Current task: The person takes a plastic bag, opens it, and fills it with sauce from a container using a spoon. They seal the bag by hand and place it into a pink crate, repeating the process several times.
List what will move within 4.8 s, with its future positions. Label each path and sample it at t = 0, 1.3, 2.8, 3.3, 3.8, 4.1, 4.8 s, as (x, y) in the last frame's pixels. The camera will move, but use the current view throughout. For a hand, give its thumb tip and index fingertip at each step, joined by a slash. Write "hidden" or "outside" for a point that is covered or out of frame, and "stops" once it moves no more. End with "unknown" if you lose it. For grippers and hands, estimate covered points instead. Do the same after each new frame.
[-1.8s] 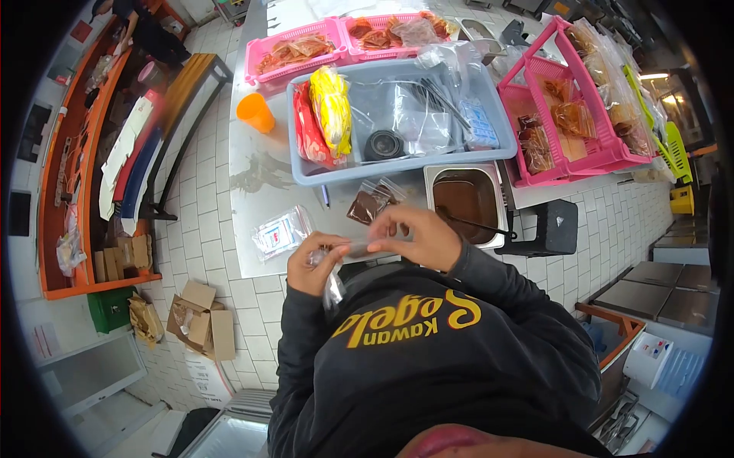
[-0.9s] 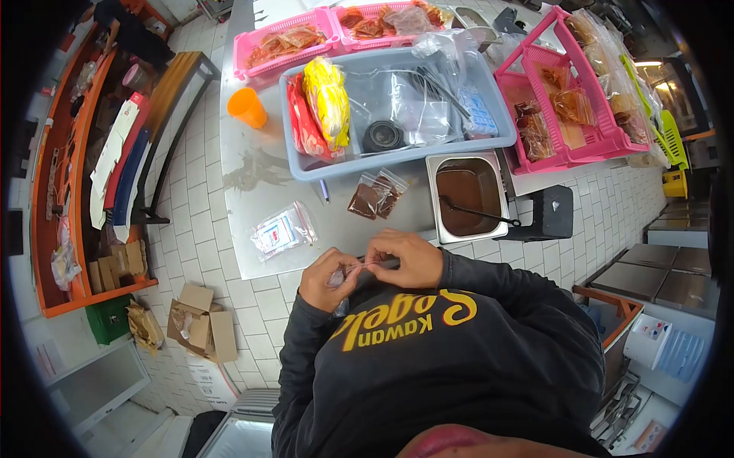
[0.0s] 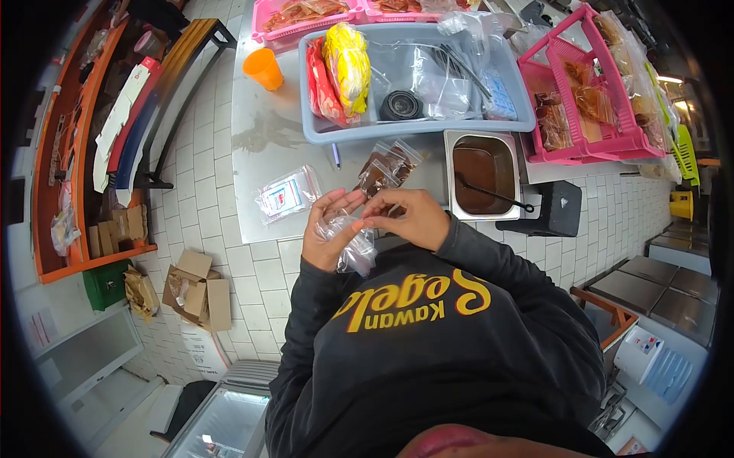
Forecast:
black sauce ladle: (491, 194) (491, 194) (491, 194) (487, 193) (494, 190) (519, 191) (498, 193)
bunch of empty clear plastic bags: (356, 250) (410, 269) (479, 287) (448, 283) (449, 261) (465, 247) (464, 245)
small clear zip bag: (342, 226) (426, 216) (503, 263) (457, 240) (460, 220) (477, 202) (473, 198)
left hand: (361, 225)/(341, 191) (440, 241)/(421, 247) (500, 278)/(501, 245) (466, 259)/(456, 227) (465, 234)/(453, 212) (482, 217)/(468, 193) (479, 213)/(465, 189)
right hand: (373, 226)/(374, 207) (454, 238)/(447, 232) (518, 279)/(522, 258) (526, 205)/(519, 198) (553, 192)/(537, 196) (582, 204)/(567, 202) (548, 206)/(540, 203)

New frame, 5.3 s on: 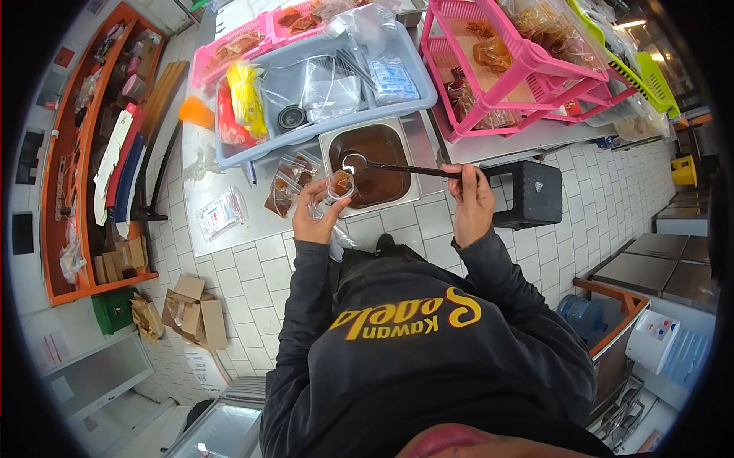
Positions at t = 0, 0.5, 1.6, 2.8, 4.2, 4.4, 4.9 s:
black sauce ladle: (404, 168) (395, 171) (388, 183) stops
bunch of empty clear plastic bags: (337, 236) (337, 233) (250, 239) (211, 249) (193, 234) (191, 232) (188, 248)
small clear zip bag: (338, 187) (345, 181) (284, 200) (260, 242) (268, 202) stops
small clear zip bag: hidden hidden hidden hidden (215, 217) (200, 233) (187, 217)
left hand: (348, 202)/(326, 181) (351, 198)/(332, 176) (250, 213)/(236, 182) (224, 236)/(221, 231) (206, 232)/(202, 235) (208, 229)/(199, 231) (179, 216)/(193, 221)
right hand: (471, 168)/(450, 170) (444, 187)/(433, 182) (270, 196)/(268, 189) (231, 238)/(231, 232) (231, 221)/(230, 209) (204, 226)/(205, 215) (187, 207)/(183, 208)

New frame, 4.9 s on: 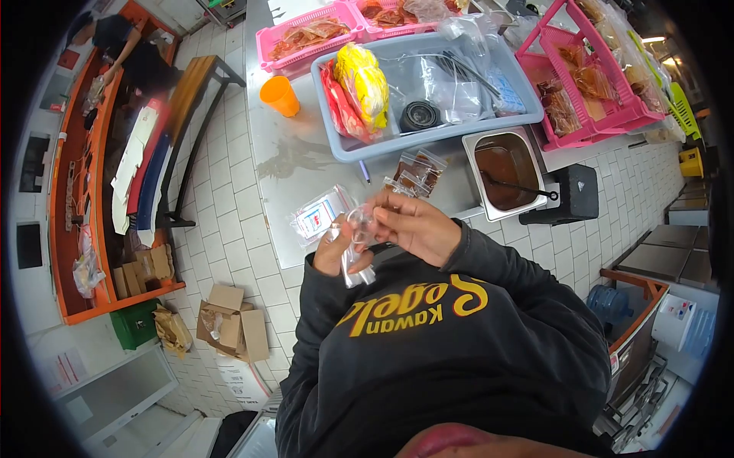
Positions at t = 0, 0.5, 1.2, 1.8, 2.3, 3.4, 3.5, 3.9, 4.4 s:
black sauce ladle: (520, 188) (520, 188) (520, 188) (525, 191) (536, 176) (532, 172) (541, 168) (564, 176) hidden
bunch of empty clear plastic bags: (354, 263) (384, 223) (498, 253) (485, 245) (490, 229) (491, 218) (491, 215) (503, 198) (524, 193)
small clear zip bag: (365, 222) (416, 195) (529, 242) (495, 229) (499, 205) (499, 193) (503, 191) (514, 180) (541, 180)
left hand: (340, 222)/(356, 228) (403, 210)/(398, 197) (520, 264)/(516, 230) (504, 241)/(491, 216) (509, 216)/(493, 196) (509, 206)/(491, 186) (511, 204)/(495, 183) (522, 193)/(508, 171) (531, 192)/(536, 171)
right hand: (383, 210)/(366, 211) (430, 220)/(441, 183) (551, 237)/(557, 212) (554, 182)/(546, 184) (584, 167)/(572, 172) (575, 168)/(563, 172) (586, 168)/(574, 170) (605, 189)/(600, 184) (559, 184)/(549, 183)

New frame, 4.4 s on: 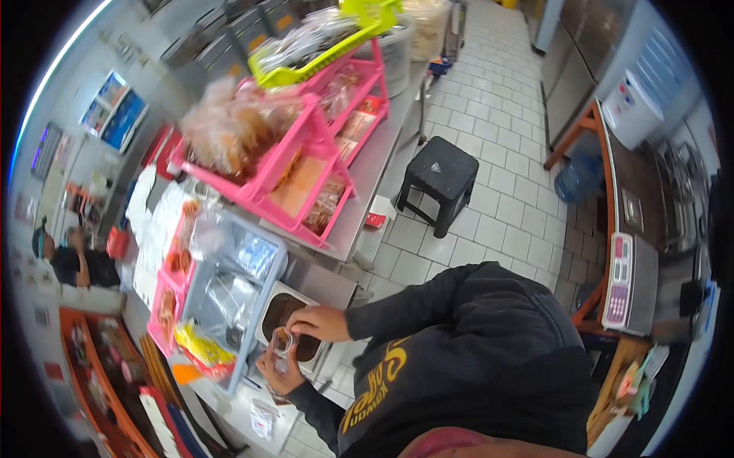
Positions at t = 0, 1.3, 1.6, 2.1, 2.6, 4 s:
bunch of empty clear plastic bags: (280, 364) outside outside (528, 434) (497, 446) outside
small clear zip bag: (282, 342) (343, 408) (383, 407) (453, 394) (451, 401) (277, 408)
left hand: (294, 347)/(273, 341) outside/(375, 456) (446, 450)/(437, 452) (538, 415)/(534, 416) (508, 431)/(507, 430) outside
right hand: (295, 330)/(294, 332) (412, 457)/(411, 451) (477, 444)/(480, 434) (566, 412)/(568, 405) (524, 432)/(524, 426) (288, 427)/(287, 420)

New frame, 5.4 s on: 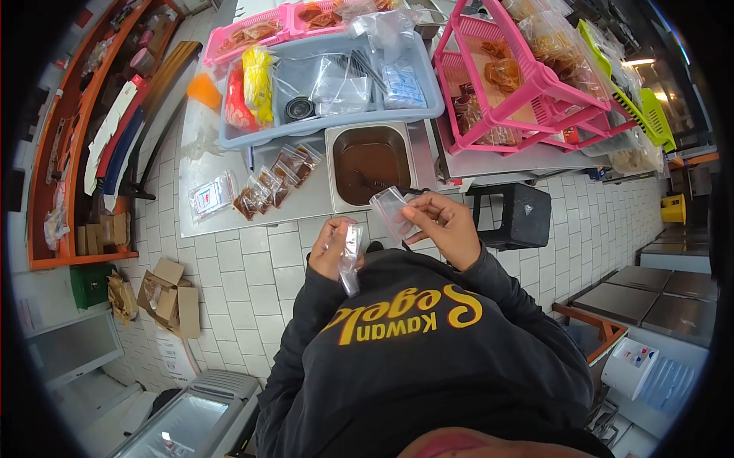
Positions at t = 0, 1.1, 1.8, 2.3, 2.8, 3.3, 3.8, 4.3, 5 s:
black sauce ladle: (384, 187) (384, 187) (384, 187) (384, 187) (384, 187) (397, 187) (394, 182) (406, 170) (399, 183)
bunch of empty clear plastic bags: (349, 259) (345, 251) (351, 279) (347, 242) (365, 248) (328, 253) (317, 242) (332, 231) (323, 231)
small clear zip bag: (392, 213) (359, 220) (376, 229) (368, 209) (383, 230) (343, 226) (329, 216) (345, 183) (334, 185)
left hand: (344, 227)/(348, 224) (376, 238)/(363, 242) (363, 231)/(379, 234) (365, 225)/(350, 213) (390, 244)/(386, 214) (354, 246)/(343, 212) (341, 228)/(324, 203) (353, 198)/(335, 176) (343, 199)/(325, 180)
right hand: (410, 214)/(405, 210) (398, 225)/(406, 204) (401, 218)/(386, 216) (389, 232)/(400, 197) (406, 240)/(402, 224) (413, 196)/(419, 182) (443, 168)/(431, 175) (471, 173)/(459, 171) (437, 175)/(429, 177)

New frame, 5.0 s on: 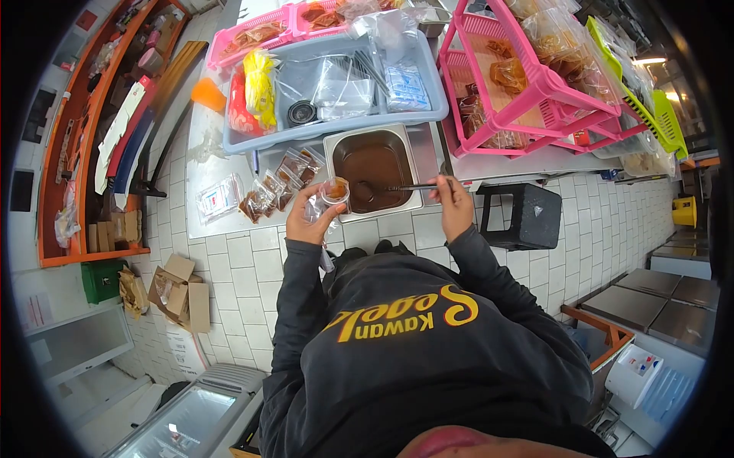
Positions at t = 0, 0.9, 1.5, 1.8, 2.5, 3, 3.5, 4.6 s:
black sauce ladle: (401, 188) (392, 184) (388, 189) stops
bunch of empty clear plastic bags: (322, 238) (330, 218) (245, 274) (210, 249) (188, 290) (185, 283) (194, 270) (197, 289)
small clear zip bag: (334, 192) (349, 183) (281, 219) (244, 225) (221, 269) (215, 278) (218, 213) (214, 187)
left hand: (342, 207)/(324, 187) (356, 204)/(338, 181) (256, 238)/(255, 206) (220, 242)/(207, 213) (193, 268)/(194, 265) (197, 276)/(196, 274) (176, 239)/(196, 227) (200, 279)/(201, 272)
right hand: (439, 181)/(430, 183) (430, 195)/(421, 189) (282, 220)/(282, 217) (247, 229)/(241, 226) (209, 276)/(218, 268) (204, 281)/(206, 275) (194, 229)/(194, 215) (213, 261)/(213, 257)

